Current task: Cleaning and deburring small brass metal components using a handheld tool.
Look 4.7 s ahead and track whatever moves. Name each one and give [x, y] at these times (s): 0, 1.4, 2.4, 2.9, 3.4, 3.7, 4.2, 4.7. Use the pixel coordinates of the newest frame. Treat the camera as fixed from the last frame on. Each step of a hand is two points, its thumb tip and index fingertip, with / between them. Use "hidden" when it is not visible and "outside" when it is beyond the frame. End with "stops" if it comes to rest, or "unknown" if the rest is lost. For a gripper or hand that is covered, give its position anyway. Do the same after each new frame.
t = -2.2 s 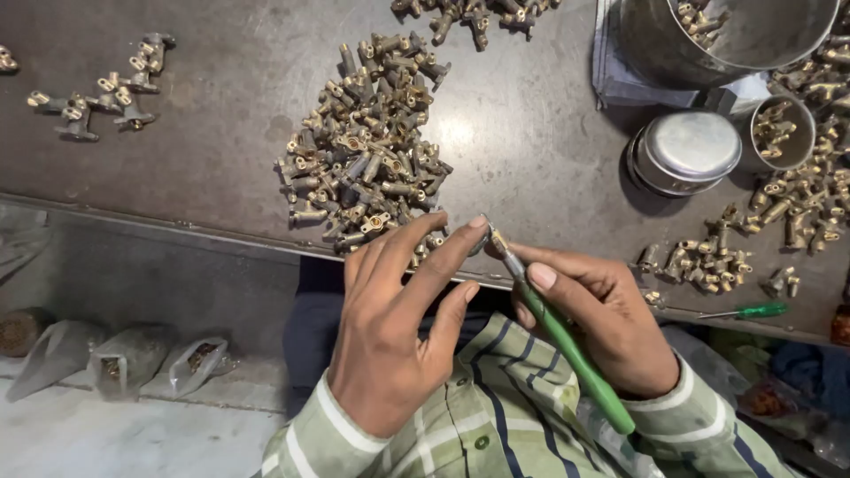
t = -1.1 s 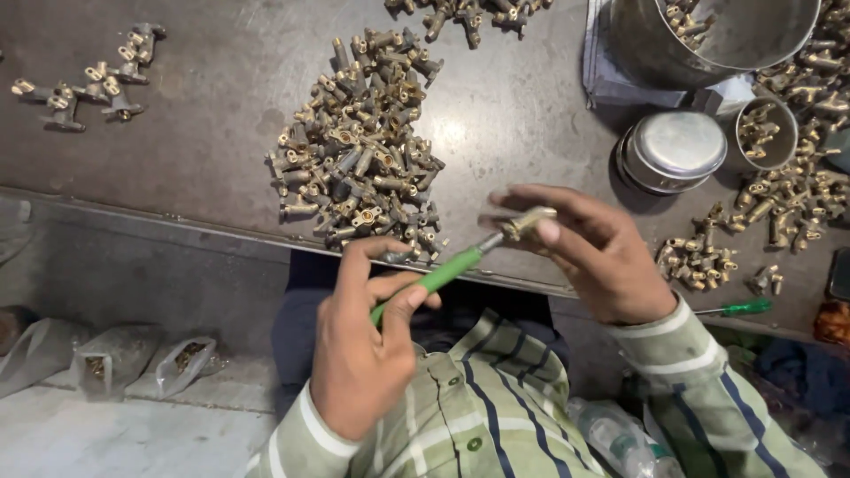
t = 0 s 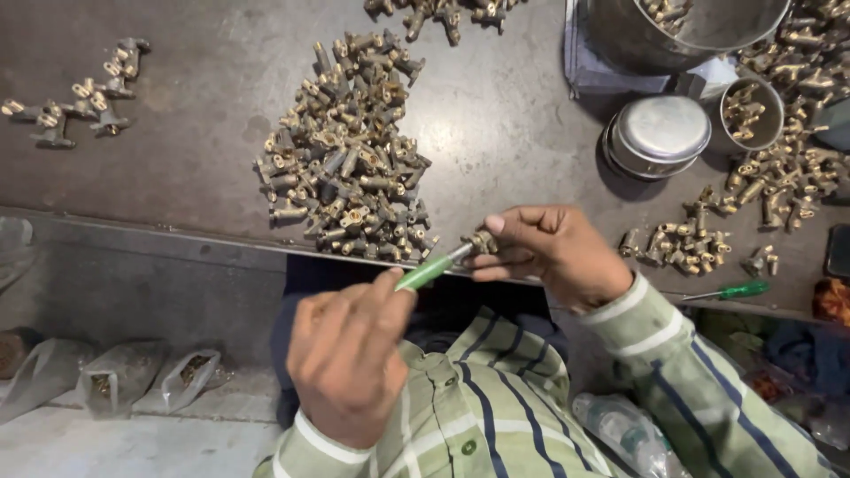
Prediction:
green-handled deburring tool: [420, 275] [441, 284] [439, 265] [450, 304] [446, 279] [633, 133] [386, 270] [364, 268]
small brass valve fitting: [483, 243] [507, 223] [501, 223] [560, 192] [507, 235] [718, 44] hidden hidden
left hand: [376, 312]/[400, 280] [432, 294]/[426, 265] [425, 285]/[420, 262] [425, 299]/[438, 275] [424, 288]/[424, 247] [616, 174]/[596, 90] [382, 299]/[357, 248] [359, 284]/[333, 248]
right hand: [500, 221]/[485, 235] [534, 210]/[516, 208] [526, 209]/[509, 211] [591, 190]/[568, 181] [535, 215]/[501, 219] [564, 207]/[535, 205] [477, 178]/[472, 173] [467, 167]/[469, 162]

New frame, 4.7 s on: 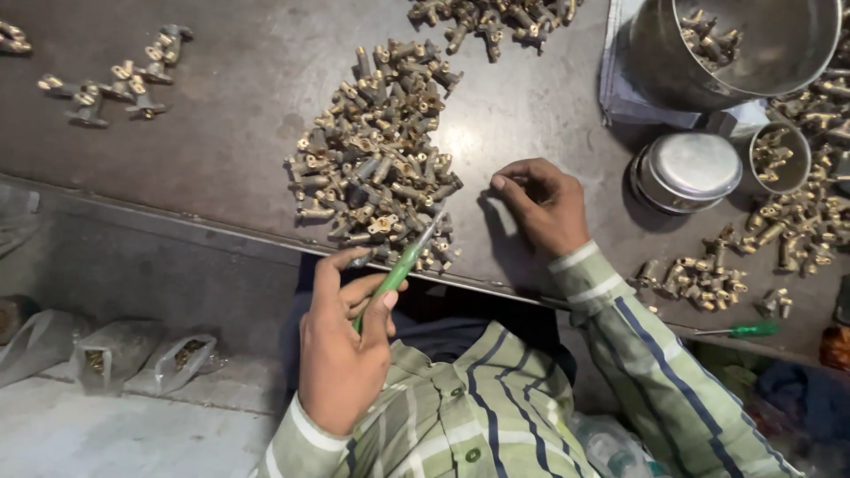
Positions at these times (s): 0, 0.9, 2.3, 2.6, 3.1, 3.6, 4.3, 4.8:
green-handled deburring tool: [394, 276] [451, 282] [547, 337] [590, 363] [602, 371] [475, 276] [456, 291] [455, 284]
small brass valve fitting: hidden [488, 238] hidden hidden hidden [543, 264] [538, 240] [520, 240]
left hand: [389, 292]/[364, 254] [431, 324]/[434, 270] [474, 326]/[454, 255] [474, 330]/[483, 255] [478, 321]/[505, 251] [476, 311]/[442, 252] [429, 307]/[425, 261] [415, 308]/[426, 264]
right hand: [498, 183]/[499, 178] [497, 260]/[503, 244] [544, 283]/[517, 257] [549, 312]/[520, 274] [560, 310]/[525, 277] [511, 261]/[494, 244] [555, 245]/[523, 212] [549, 215]/[524, 234]

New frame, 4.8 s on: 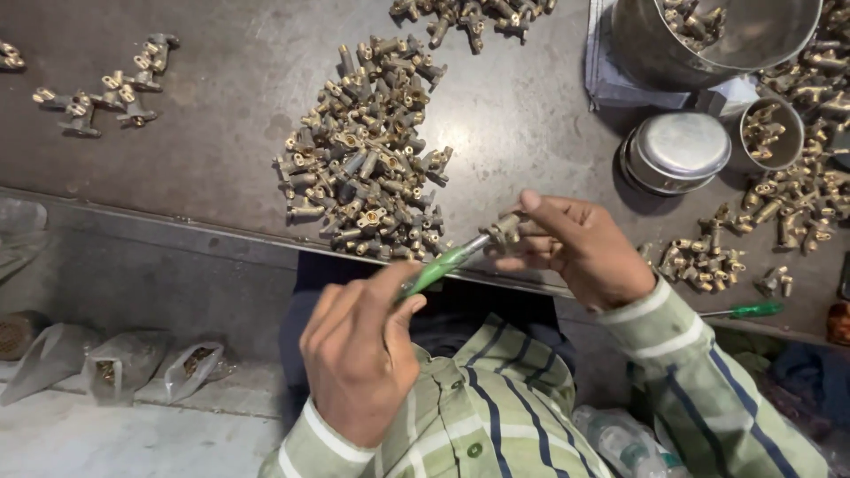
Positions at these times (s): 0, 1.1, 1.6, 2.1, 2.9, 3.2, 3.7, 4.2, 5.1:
green-handled deburring tool: [432, 272] [464, 287] [460, 291] [438, 290] [445, 300] [447, 283] [444, 288] [410, 286] [449, 265]
small brass valve fitting: [505, 230] [523, 225] [511, 232] [521, 236] [517, 234] [513, 239] [539, 214] hidden hidden
left hand: [396, 299]/[400, 254] [440, 294]/[433, 263] [444, 305]/[434, 272] [422, 308]/[416, 270] [435, 313]/[425, 266] [417, 313]/[419, 277] [426, 302]/[415, 257] [407, 306]/[384, 258] [439, 290]/[434, 248]
right hand: [532, 203]/[509, 223] [542, 216]/[526, 209] [528, 222]/[513, 215] [561, 223]/[516, 204] [536, 243]/[511, 227] [532, 229]/[512, 219] [556, 218]/[542, 200] [679, 31]/[693, 30] [515, 223]/[509, 203]

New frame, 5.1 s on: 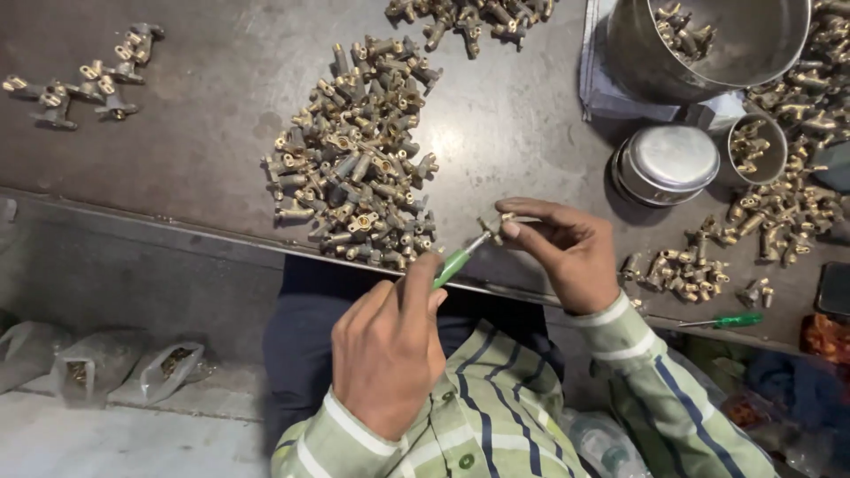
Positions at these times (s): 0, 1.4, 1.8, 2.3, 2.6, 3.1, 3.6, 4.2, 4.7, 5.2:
green-handled deburring tool: [446, 271] [549, 321] [577, 359] [591, 363] [591, 356] [426, 285] [444, 289] [434, 296] [461, 299] [446, 300]
small brass valve fitting: [497, 227] hidden hidden hidden hidden [530, 233] [534, 232] [518, 239] [523, 228] [538, 213]
left hand: [434, 296]/[431, 253] [462, 309]/[441, 238] [455, 309]/[475, 236] [444, 302]/[489, 234] [475, 319]/[500, 245] [407, 297]/[388, 250] [422, 304]/[416, 256] [407, 303]/[398, 250] [440, 308]/[440, 271] [440, 302]/[429, 256]
right hand: [512, 229]/[507, 208] [540, 267]/[514, 243] [537, 294]/[502, 264] [554, 288]/[506, 267] [559, 281]/[509, 261] [554, 218]/[522, 204] [553, 235]/[524, 193] [538, 237]/[524, 226] [545, 224]/[526, 216] [560, 215]/[537, 204]

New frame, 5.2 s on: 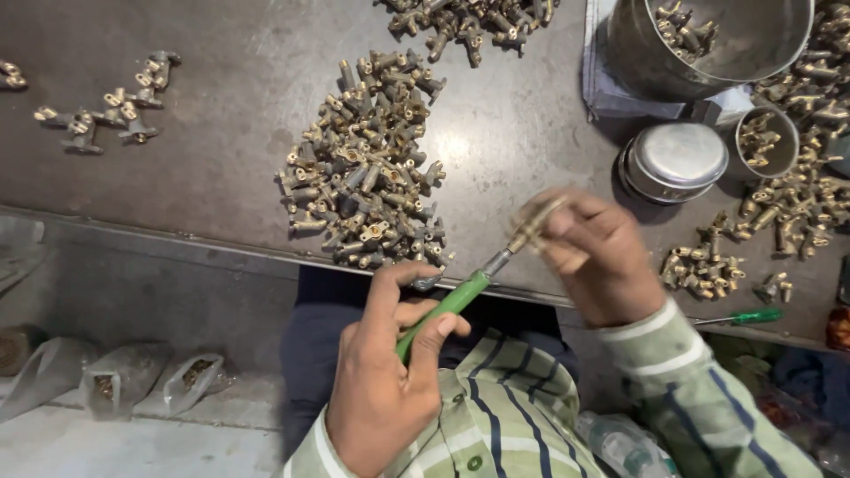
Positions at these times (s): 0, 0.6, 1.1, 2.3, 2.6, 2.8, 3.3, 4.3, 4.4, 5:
green-handled deburring tool: [448, 309] [462, 321] [452, 298] [525, 211] [450, 249] [360, 279] [361, 292] [354, 296] [366, 294] [382, 289]
small brass valve fitting: [537, 220] [538, 256] [521, 247] [631, 136] hidden hidden hidden hidden hidden hidden
large steel pot: [709, 37] [709, 37] [709, 37] [709, 37] [709, 37] [709, 37] [705, 25] [664, 55] stops
round lidded steel tin: [675, 162] [675, 162] [675, 162] [675, 162] [675, 162] [675, 162] [675, 162] [663, 153] [663, 155] [657, 196]
left hand: [441, 311]/[429, 267] [438, 322]/[438, 282] [436, 319]/[428, 276] [490, 243]/[496, 175] [443, 257]/[421, 198] [353, 300]/[324, 253] [354, 310]/[325, 268] [345, 314]/[315, 276] [356, 311]/[327, 273] [374, 308]/[341, 265]
right hand: [558, 221]/[536, 211] [553, 258]/[537, 240] [540, 245]/[523, 228] [542, 228]/[520, 225] [526, 234]/[509, 229] [492, 243]/[484, 237] [656, 73]/[658, 62] [625, 175]/[702, 126] [629, 181]/[704, 126] [629, 217]/[694, 163]

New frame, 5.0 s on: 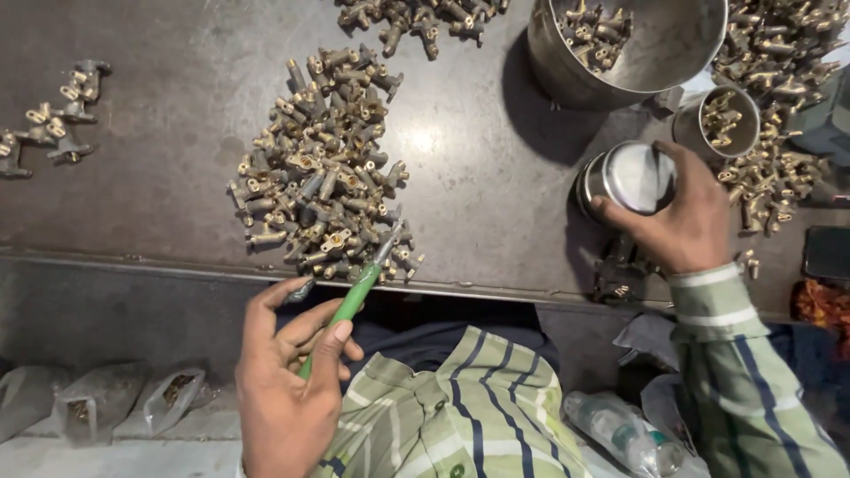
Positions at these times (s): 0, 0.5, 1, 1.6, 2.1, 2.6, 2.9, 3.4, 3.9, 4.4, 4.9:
green-handled deburring tool: [351, 301] [330, 311] [331, 323] [400, 306] [383, 347] [389, 333] [415, 312] [541, 333] [557, 357] [556, 350] [459, 288]
small brass valve fitting: hidden hidden [416, 272] [444, 261] [414, 288] [431, 277] [495, 278] hidden hidden hidden hidden
left hand: [344, 322]/[306, 280] [321, 329]/[286, 291] [319, 338]/[286, 303] [380, 356]/[382, 308] [371, 367]/[356, 327] [378, 339]/[355, 303] [405, 329]/[378, 279] [444, 339]/[416, 254] [394, 311]/[443, 244] [442, 329]/[451, 257] [448, 318]/[403, 246]
right hand: [602, 205]/[662, 146] [602, 182]/[636, 161] [438, 276]/[428, 261] [455, 287]/[459, 276] [429, 321]/[435, 307] [438, 275]/[426, 257] [486, 251]/[457, 246] [515, 282]/[489, 248] [525, 293]/[479, 275] [531, 285]/[483, 277] [481, 243]/[457, 237]

